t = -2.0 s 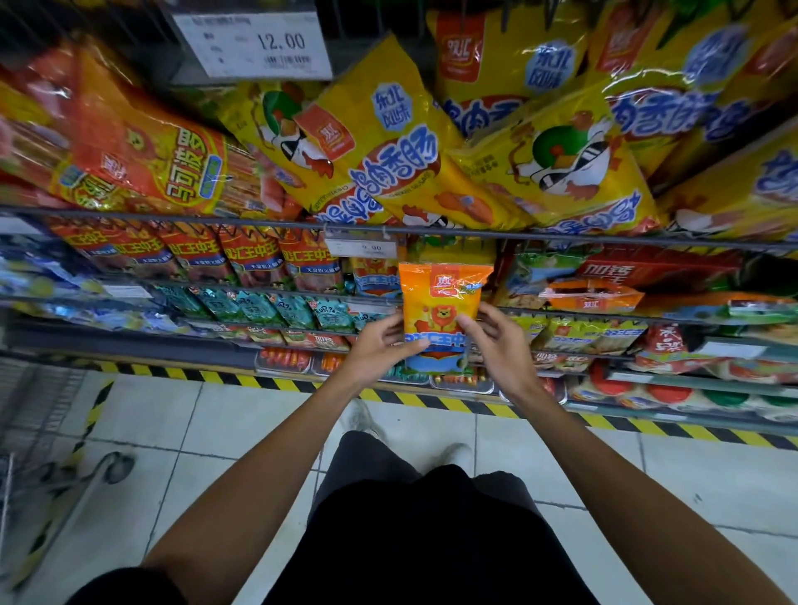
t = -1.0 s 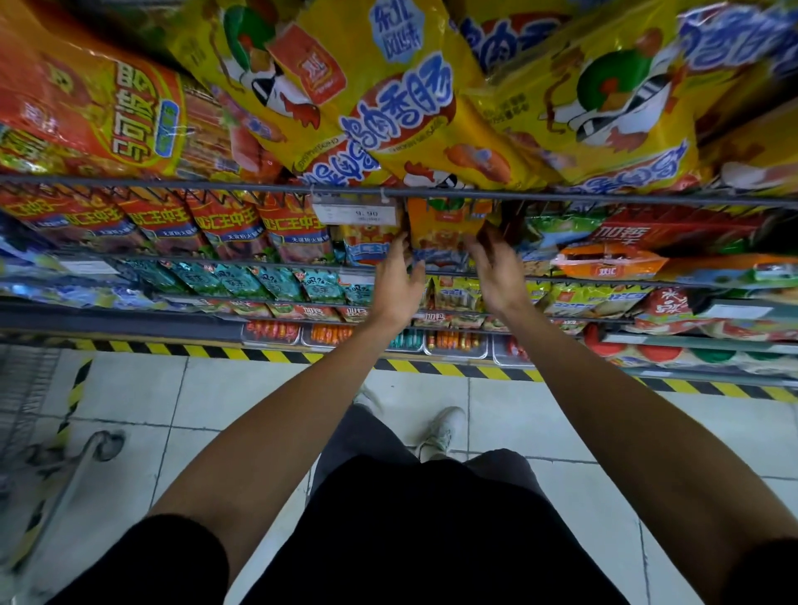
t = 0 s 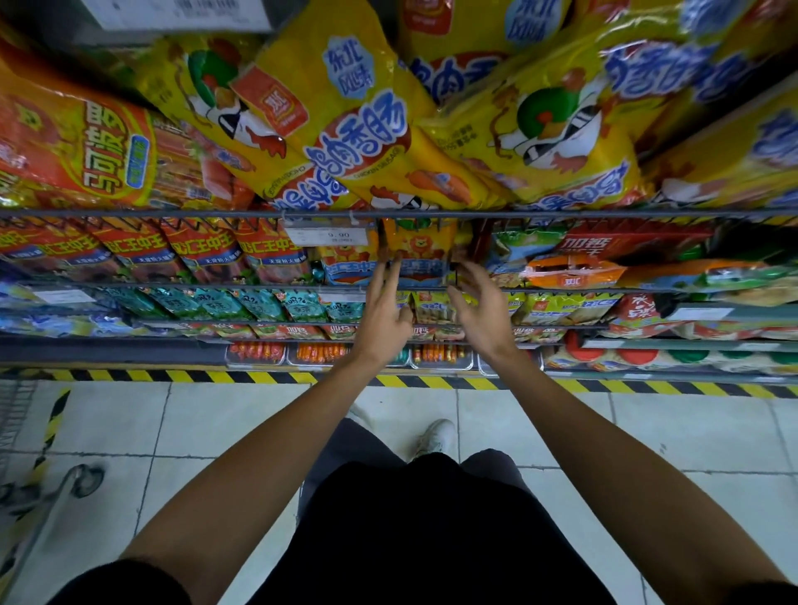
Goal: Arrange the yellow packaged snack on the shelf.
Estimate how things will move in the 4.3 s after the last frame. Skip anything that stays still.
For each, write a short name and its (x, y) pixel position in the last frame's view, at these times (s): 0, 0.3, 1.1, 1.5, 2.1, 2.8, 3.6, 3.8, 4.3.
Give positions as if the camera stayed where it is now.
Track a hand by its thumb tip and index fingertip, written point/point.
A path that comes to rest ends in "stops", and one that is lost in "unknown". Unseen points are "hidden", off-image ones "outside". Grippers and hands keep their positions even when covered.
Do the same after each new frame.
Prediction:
small orange and blue snack pack: (524, 246) (524, 246) (521, 261) (524, 276) (490, 304) (526, 313) (522, 264) (520, 252) (507, 250)
left hand: (404, 303)/(399, 255) (465, 314)/(461, 265) (502, 288)/(485, 269) (479, 305)/(480, 270) (467, 331)/(478, 341) (504, 338)/(492, 310) (495, 282)/(484, 256) (492, 274)/(475, 257) (468, 289)/(458, 262)
right hand: (448, 286)/(459, 260) (504, 298)/(519, 283) (516, 279)/(529, 261) (534, 298)/(543, 258) (520, 308)/(523, 288) (539, 303)/(541, 248) (529, 283)/(529, 261) (521, 279)/(525, 264) (525, 257)/(544, 282)

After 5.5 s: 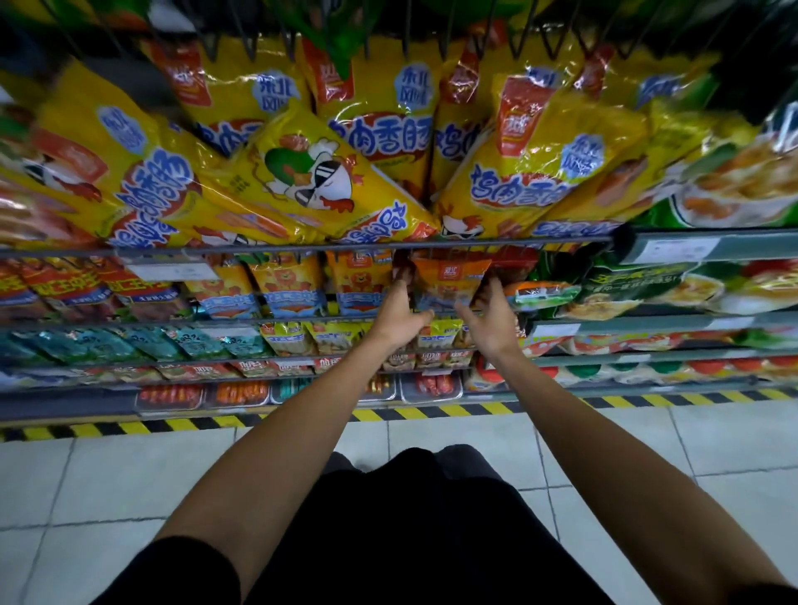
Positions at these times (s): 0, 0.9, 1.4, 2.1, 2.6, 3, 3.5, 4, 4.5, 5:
small orange and blue snack pack: (539, 294) (539, 294) (539, 294) (527, 297) (500, 289) (496, 317) (513, 341) (497, 333) (521, 280) (509, 272)
left hand: (435, 308)/(406, 269) (428, 288)/(413, 282) (418, 313)/(404, 274) (521, 315)/(506, 271) (508, 309)/(505, 282) (482, 326)/(479, 314) (490, 360)/(480, 307) (494, 356)/(488, 331) (505, 298)/(492, 274) (492, 310)/(470, 278)
right hand: (454, 300)/(478, 275) (440, 290)/(449, 301) (452, 288)/(450, 299) (535, 323)/(563, 299) (541, 337)/(552, 298) (536, 346)/(531, 327) (527, 345)/(533, 316) (535, 347)/(537, 297) (542, 298)/(541, 276) (532, 285)/(533, 288)

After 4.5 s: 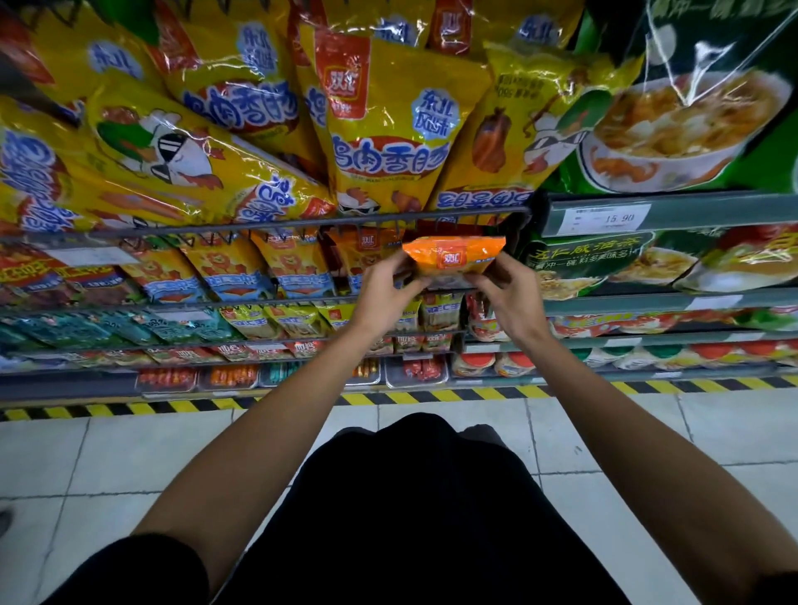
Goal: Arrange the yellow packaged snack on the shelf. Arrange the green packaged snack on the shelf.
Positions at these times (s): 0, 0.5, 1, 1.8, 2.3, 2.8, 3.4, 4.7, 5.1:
yellow chicken sausage bag: (524, 131) (524, 131) (524, 131) (524, 131) (524, 131) (499, 143) (436, 110) (475, 228) (466, 173)
left hand: (431, 278)/(421, 252) (432, 290)/(412, 258) (430, 298)/(418, 269) (378, 278)/(389, 241) (479, 225)/(475, 154) (471, 203)/(433, 109) (442, 152)/(389, 148) (458, 263)/(457, 206) (460, 206)/(447, 155)
right hand: (469, 276)/(467, 253) (472, 264)/(477, 268) (477, 257)/(471, 276) (500, 266)/(503, 242) (541, 172)/(591, 118) (510, 164)/(537, 142) (498, 127)/(525, 48) (486, 174)/(493, 146) (552, 179)/(589, 53)

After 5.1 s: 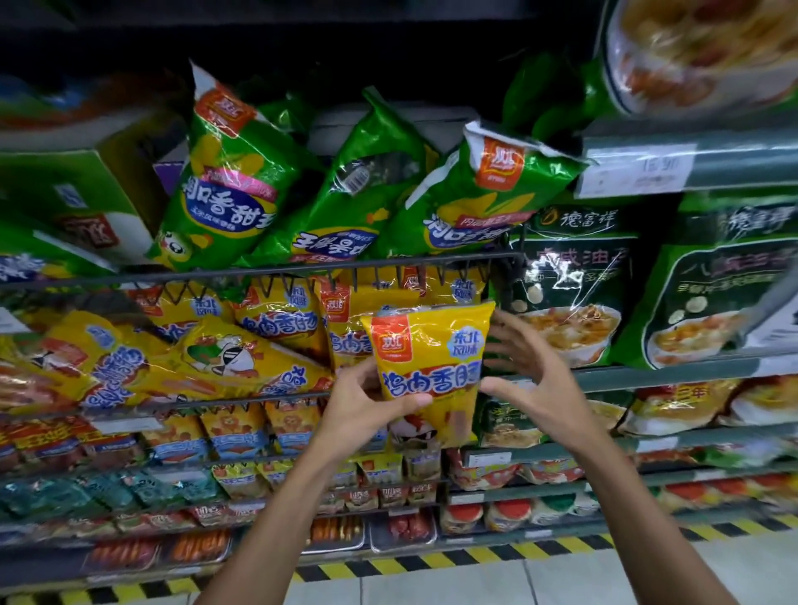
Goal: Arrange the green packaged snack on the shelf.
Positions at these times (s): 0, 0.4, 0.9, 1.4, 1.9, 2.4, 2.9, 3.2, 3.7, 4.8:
yellow chicken sausage bag: (428, 372) (466, 321) (465, 330) (459, 342) (450, 328) (451, 328) (453, 329) (452, 319) (454, 327) (454, 327)
left hand: (425, 396)/(414, 362) (452, 362)/(438, 328) (441, 363)/(415, 325) (427, 371)/(415, 343) (424, 348)/(413, 334) (427, 354)/(414, 331) (451, 377)/(443, 326) (450, 367)/(447, 312) (356, 378)/(316, 336) (345, 378)/(323, 328)
right hand: (475, 385)/(486, 316) (483, 356)/(501, 342) (466, 355)/(475, 341) (479, 361)/(478, 352) (475, 334)/(478, 340) (478, 335)/(481, 352) (457, 364)/(489, 317) (453, 333)/(487, 291) (408, 397)/(414, 352) (387, 346)/(399, 360)

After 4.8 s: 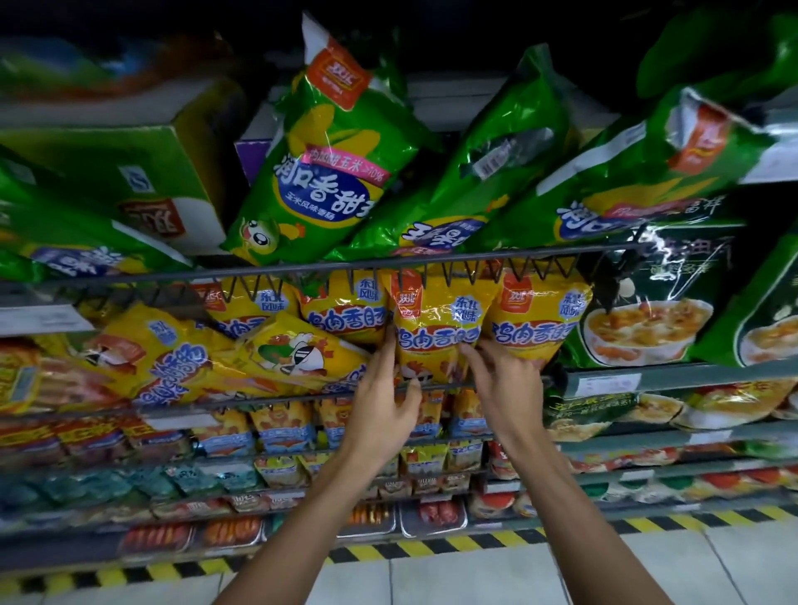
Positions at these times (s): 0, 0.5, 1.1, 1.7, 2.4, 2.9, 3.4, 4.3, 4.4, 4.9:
yellow chicken sausage bag: (299, 355) (299, 355) (299, 355) (278, 371) (311, 427) (369, 398) (355, 394) (338, 348) (337, 350) (342, 340)
left hand: (418, 377)/(393, 323) (423, 366)/(427, 310) (277, 402)/(255, 363) (252, 395)/(239, 339) (270, 456)/(257, 444) (295, 458)/(291, 411) (332, 434)/(327, 394) (322, 379)/(310, 346) (321, 382)/(301, 346) (325, 366)/(315, 344)
right hand: (464, 343)/(472, 357) (443, 356)/(467, 305) (357, 397)/(365, 342) (323, 386)/(318, 337) (380, 447)/(389, 425) (408, 401)/(397, 405) (381, 391)/(376, 362) (351, 377)/(361, 344) (350, 379)/(367, 346) (384, 351)/(384, 376)

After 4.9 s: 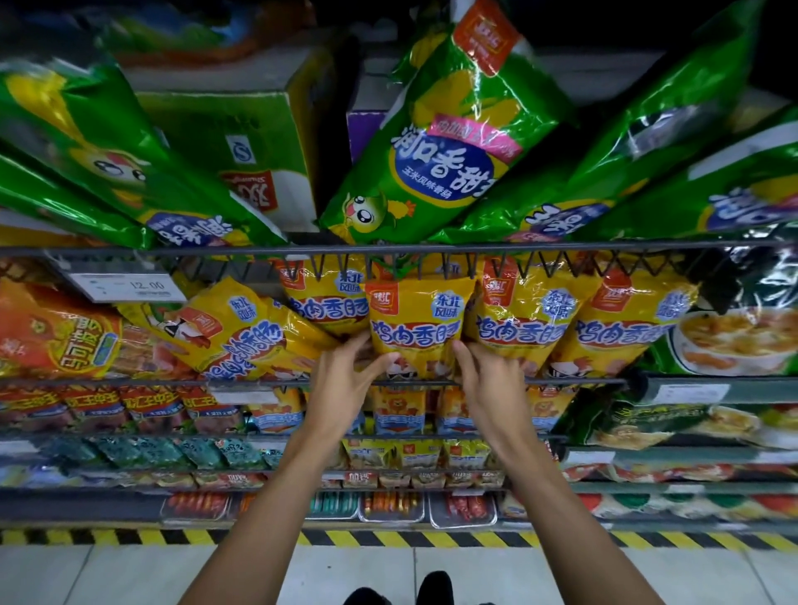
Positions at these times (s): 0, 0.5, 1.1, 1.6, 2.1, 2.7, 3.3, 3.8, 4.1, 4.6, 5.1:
yellow chicken sausage bag: (233, 334) (233, 334) (233, 334) (233, 334) (247, 335) (288, 336) (326, 326) (325, 322) (328, 327) (325, 319) (320, 320)
left hand: (398, 353)/(384, 329) (418, 380)/(415, 336) (455, 347)/(446, 293) (272, 407)/(247, 365) (236, 387)/(221, 350) (254, 375)/(239, 334) (295, 346)/(287, 322) (290, 346)/(297, 336) (290, 355)/(292, 344) (310, 330)/(299, 276) (287, 363)/(280, 331)
right hand: (460, 341)/(457, 366) (502, 359)/(530, 320) (481, 353)/(512, 299) (370, 418)/(376, 360) (276, 359)/(308, 317) (312, 365)/(338, 334) (341, 350)/(362, 326) (346, 343)/(369, 327) (351, 357)/(373, 339) (312, 335)/(346, 282) (344, 379)/(374, 341)

